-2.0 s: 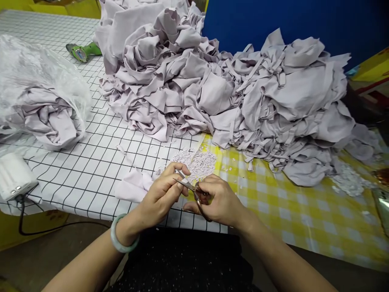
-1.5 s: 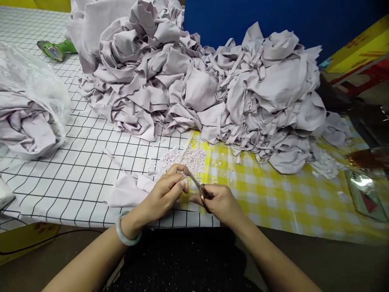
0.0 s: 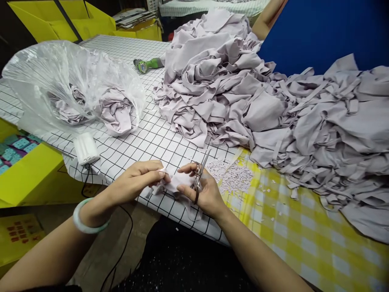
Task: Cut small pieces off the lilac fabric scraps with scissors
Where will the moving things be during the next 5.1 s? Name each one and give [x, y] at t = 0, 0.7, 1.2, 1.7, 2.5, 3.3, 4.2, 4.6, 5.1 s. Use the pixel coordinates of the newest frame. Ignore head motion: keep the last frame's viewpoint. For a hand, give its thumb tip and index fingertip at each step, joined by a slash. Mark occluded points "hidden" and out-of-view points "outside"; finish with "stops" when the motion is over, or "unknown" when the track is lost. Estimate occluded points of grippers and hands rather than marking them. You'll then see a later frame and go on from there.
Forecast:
metal scissors with brown handles: [200, 173] [199, 168] [192, 165] [187, 167] [232, 200] [238, 202] [283, 208] outside [248, 156]
lilac fabric piece with straps: [179, 186] [179, 184] [177, 186] [175, 193] [188, 188] [199, 186] [255, 188] outside hidden
left hand: [165, 172]/[166, 186] [167, 174]/[167, 173] [166, 173]/[162, 183] [176, 168]/[180, 182] [222, 185]/[227, 195] [234, 189]/[239, 201] [261, 177]/[259, 166] outside [223, 139]/[220, 129]
right hand: [176, 186]/[180, 174] [185, 175]/[188, 170] [173, 179]/[177, 170] [170, 176]/[173, 176] [217, 209]/[241, 217] [227, 207]/[249, 221] [247, 196]/[252, 184] outside [243, 163]/[248, 166]

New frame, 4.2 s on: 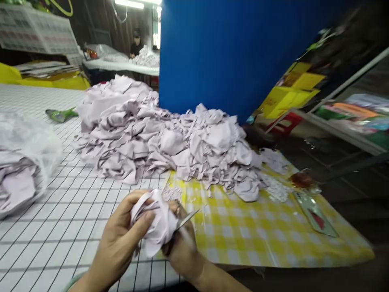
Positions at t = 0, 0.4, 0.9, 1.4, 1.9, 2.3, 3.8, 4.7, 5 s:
metal scissors with brown handles: [179, 225] [235, 119] [172, 181] [130, 211] [132, 232] [100, 219] [157, 234] [162, 231] [170, 228]
lilac fabric piece with straps: [155, 221] [214, 126] hidden hidden hidden hidden hidden hidden hidden
lilac fabric piece with straps: hidden hidden outside [47, 219] [54, 246] [35, 240] [81, 255] [95, 246] [102, 244]
left hand: [152, 210]/[152, 201] [211, 122]/[204, 120] [141, 178]/[138, 170] [81, 233]/[83, 236] [51, 212]/[65, 205] [71, 231]/[68, 239] [137, 223]/[142, 239] [147, 224]/[153, 234] [153, 222]/[157, 232]
right hand: [151, 232]/[160, 214] [223, 125]/[229, 127] [169, 190]/[176, 190] [118, 230]/[131, 217] [120, 253]/[131, 244] [79, 247]/[99, 223] [145, 255]/[162, 245] [150, 245]/[170, 243] [160, 239]/[177, 244]

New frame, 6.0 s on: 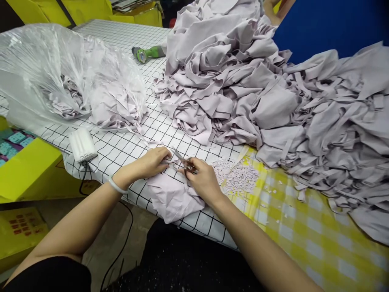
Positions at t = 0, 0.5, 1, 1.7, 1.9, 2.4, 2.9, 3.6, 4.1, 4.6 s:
metal scissors with brown handles: [186, 164] [186, 151] [164, 192] [170, 168] [177, 162] [188, 152] [186, 151] [228, 194] [236, 198] [242, 203]
lilac fabric piece with straps: [174, 195] [173, 198] [160, 198] [155, 187] [166, 192] [179, 185] [178, 191] [189, 183] [197, 184] [202, 184]
left hand: [169, 163]/[170, 163] [146, 140]/[146, 142] [145, 180]/[146, 181] [133, 170]/[131, 166] [153, 184]/[156, 180] [169, 178]/[167, 170] [165, 185]/[166, 197] [216, 179]/[220, 192] [231, 186]/[233, 197] [239, 192]/[243, 204]
right hand: [182, 168]/[185, 166] [176, 156]/[180, 158] [160, 203]/[165, 186] [155, 181]/[163, 174] [160, 183]/[170, 172] [170, 173]/[178, 162] [167, 172]/[177, 161] [217, 203]/[232, 204] [225, 203]/[246, 215] [231, 205]/[250, 222]

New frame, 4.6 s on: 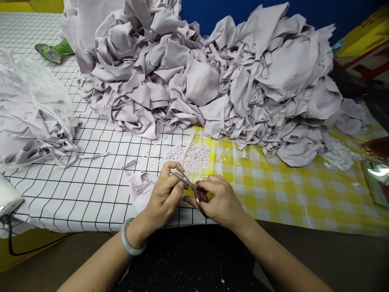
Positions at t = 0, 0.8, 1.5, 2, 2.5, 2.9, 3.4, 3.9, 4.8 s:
metal scissors with brown handles: [194, 187] [145, 194] [255, 72] [179, 138] [160, 163] [155, 171] [128, 148] [131, 182] [140, 156]
lilac fabric piece with straps: [143, 191] [136, 198] hidden hidden hidden hidden hidden hidden hidden
lilac fabric piece with straps: hidden hidden hidden [14, 145] [84, 193] [89, 188] [91, 181] [82, 184] [106, 179]
lilac fabric piece with straps: hidden hidden hidden hidden hidden hidden [58, 167] [66, 163] [66, 163]
left hand: [182, 182]/[188, 192] [131, 207]/[132, 189] [222, 94]/[225, 82] [52, 143]/[48, 139] [56, 182]/[67, 179] [99, 190]/[75, 184] [23, 181]/[35, 166] [114, 193]/[116, 197] [107, 191]/[109, 206]
right hand: [184, 195]/[204, 202] [146, 213]/[142, 198] [232, 82]/[240, 79] [171, 148]/[182, 143] [146, 176]/[159, 170] [134, 178]/[146, 166] [111, 161]/[128, 153] [128, 199]/[131, 192] [117, 181]/[133, 163]

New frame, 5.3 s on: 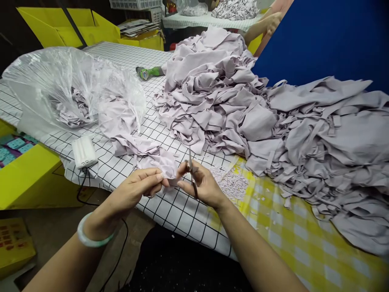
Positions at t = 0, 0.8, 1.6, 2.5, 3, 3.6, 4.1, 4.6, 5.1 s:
metal scissors with brown handles: [191, 170] [214, 203] [216, 205] [239, 207] [186, 185] [198, 187] [221, 200] [225, 201] [230, 205]
lilac fabric piece with straps: [161, 165] [165, 171] [170, 171] [176, 186] [166, 178] [162, 170] [174, 176] [177, 176] [180, 176]
left hand: [163, 173]/[167, 187] [203, 186]/[202, 204] [211, 193]/[212, 206] [179, 204]/[180, 200] [167, 193]/[167, 196] [190, 184]/[194, 194] [210, 183]/[214, 198] [217, 188]/[221, 199] [224, 191]/[224, 202]
right hand: [176, 186]/[179, 176] [200, 215]/[220, 216] [204, 213]/[223, 221] [221, 205]/[230, 202] [173, 185]/[178, 185] [177, 193]/[185, 193] [208, 207]/[226, 212] [211, 206]/[232, 217] [219, 204]/[237, 221]

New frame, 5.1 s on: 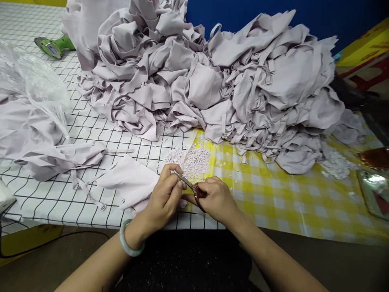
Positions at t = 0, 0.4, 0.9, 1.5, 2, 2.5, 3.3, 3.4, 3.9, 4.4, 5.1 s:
metal scissors with brown handles: [193, 188] [203, 199] [195, 186] [252, 118] [124, 184] [113, 177] [151, 198] [160, 199] [171, 197] [175, 195] [193, 191]
lilac fabric piece with straps: [131, 182] [139, 185] [142, 187] [240, 34] hidden hidden hidden hidden hidden hidden hidden
lilac fabric piece with straps: [64, 160] [64, 160] [64, 160] [64, 160] [63, 166] [79, 185] [77, 197] [86, 197] [104, 194] [109, 191] [127, 197]
left hand: [179, 181]/[183, 193] [168, 207]/[173, 209] [127, 188]/[139, 177] [155, 149]/[155, 141] [71, 180]/[70, 183] [93, 203]/[111, 198] [112, 200]/[129, 210] [127, 199]/[142, 210] [150, 196]/[156, 211] [159, 194]/[169, 204] [95, 192]/[102, 191]
right hand: [182, 193]/[202, 201] [182, 210]/[188, 195] [161, 207]/[171, 196] [228, 116]/[239, 112] [123, 189]/[125, 183] [103, 188]/[105, 182] [135, 214]/[148, 205] [146, 217]/[166, 208] [160, 216]/[184, 211] [162, 210]/[188, 209] [174, 198]/[184, 187]

